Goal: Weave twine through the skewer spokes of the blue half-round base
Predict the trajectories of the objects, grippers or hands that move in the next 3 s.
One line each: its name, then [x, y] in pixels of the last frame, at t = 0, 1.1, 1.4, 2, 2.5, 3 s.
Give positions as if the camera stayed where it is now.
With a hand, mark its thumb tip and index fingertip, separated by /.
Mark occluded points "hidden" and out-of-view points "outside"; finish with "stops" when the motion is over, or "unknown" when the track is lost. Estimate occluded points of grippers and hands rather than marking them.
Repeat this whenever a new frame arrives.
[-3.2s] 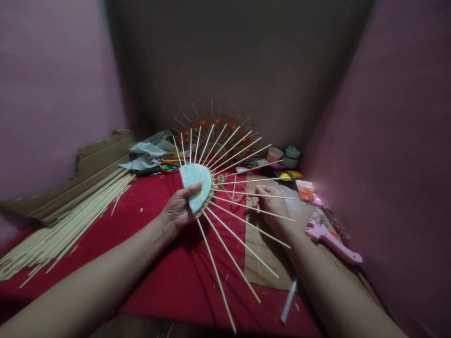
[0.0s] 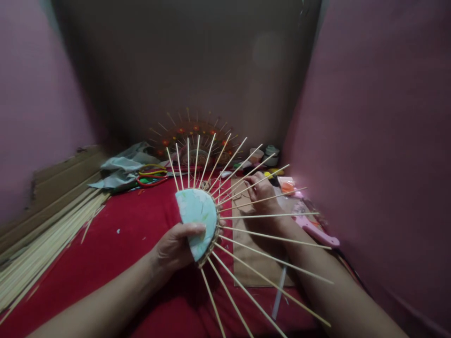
blue half-round base with skewer spokes: [199, 220] [202, 222] [205, 224] [206, 225] [189, 212] [177, 196]
tan twine: [233, 192] [241, 183] [243, 184] [240, 187] [228, 190] [209, 194]
left hand: [205, 231]/[216, 220] [207, 230]/[218, 223] [210, 232]/[221, 225] [211, 235]/[222, 226] [199, 220]/[207, 207] [184, 191]/[192, 189]
right hand: [246, 183]/[241, 183] [264, 170]/[278, 150] [265, 171]/[274, 150] [255, 178]/[258, 161] unknown

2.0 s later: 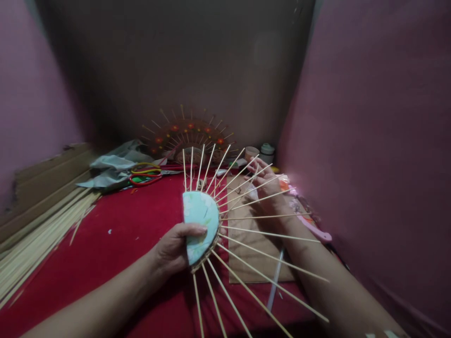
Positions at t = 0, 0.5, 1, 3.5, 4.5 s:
blue half-round base with skewer spokes: [202, 223] [184, 211] [171, 195] [230, 211] [236, 197]
tan twine: [236, 186] [223, 189] [205, 193] [196, 205] hidden
left hand: [206, 233]/[218, 225] [194, 219]/[202, 206] [179, 190]/[187, 187] [190, 217]/[192, 217] unknown

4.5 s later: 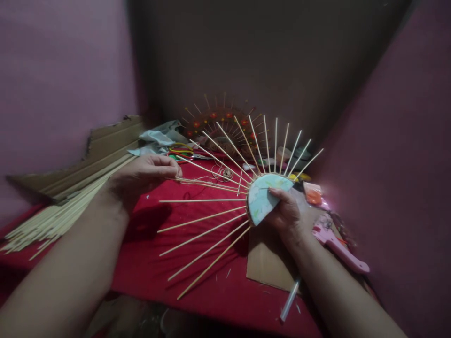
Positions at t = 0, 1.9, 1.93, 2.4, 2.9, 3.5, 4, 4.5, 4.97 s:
blue half-round base with skewer spokes: [266, 193] [246, 204] [247, 205] [246, 201] [261, 198] [268, 188] [268, 188] [270, 186] [273, 184]
right hand: [269, 190]/[268, 181] [253, 197]/[247, 191] [253, 196]/[247, 191] [246, 208]/[242, 196] [262, 201]/[252, 190] [264, 191]/[266, 177] [264, 193]/[266, 177] [265, 190]/[269, 175] [265, 187]/[271, 173]

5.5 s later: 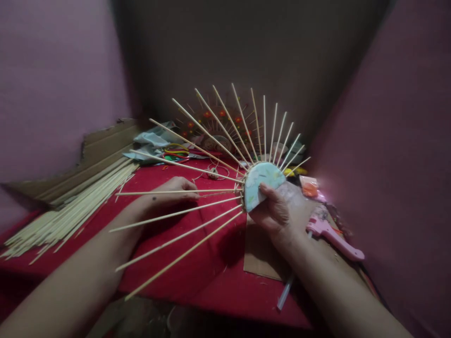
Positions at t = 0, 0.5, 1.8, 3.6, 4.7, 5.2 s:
blue half-round base with skewer spokes: [261, 182] [248, 194] [250, 188] [269, 173] [229, 193] [241, 182]
left hand: [202, 196]/[190, 203] [204, 187]/[203, 191] [230, 200]/[233, 206] [177, 189]/[180, 190] unknown
right hand: [259, 186]/[259, 173] [249, 198]/[242, 189] [244, 195]/[245, 178] [256, 176]/[263, 168] [221, 202]/[221, 189] [234, 188]/[239, 175]

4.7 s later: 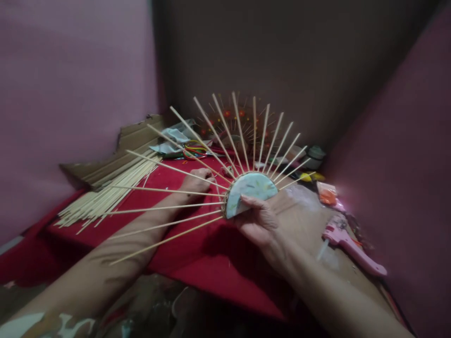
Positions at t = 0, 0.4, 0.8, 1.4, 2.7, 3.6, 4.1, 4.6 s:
blue half-round base with skewer spokes: [249, 191] [259, 182] [264, 181] [271, 179] [272, 179] [250, 193] [247, 192] [257, 187]
tan twine: hidden [223, 180] [231, 174] [234, 184] [222, 173] [216, 181] [216, 179] [216, 176]
right hand: [240, 199]/[240, 186] [252, 186]/[258, 174] [258, 183]/[261, 177] [260, 181]/[263, 182] [263, 182]/[267, 179] [243, 200]/[239, 197] [241, 202]/[233, 198] [248, 195]/[246, 191]

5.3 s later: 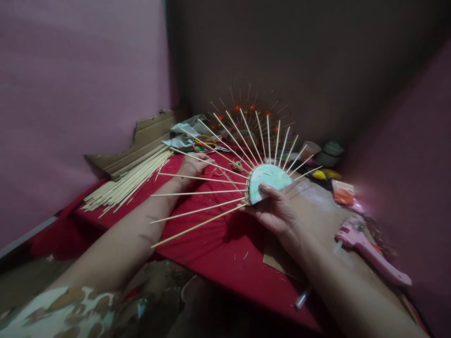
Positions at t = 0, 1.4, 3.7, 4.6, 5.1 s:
blue half-round base with skewer spokes: [267, 180] [275, 178] [264, 184] [265, 184] [276, 183]
tan twine: [224, 172] [243, 168] [229, 174] [225, 172] [224, 170]
left hand: [215, 162]/[213, 164] [234, 181]/[239, 163] [220, 166]/[217, 170] [215, 161]/[213, 162] [203, 158]/[201, 158]
right hand: [260, 187]/[259, 180] [266, 182]/[266, 179] [259, 190]/[253, 187] [258, 191]/[254, 184] [265, 185]/[268, 180]

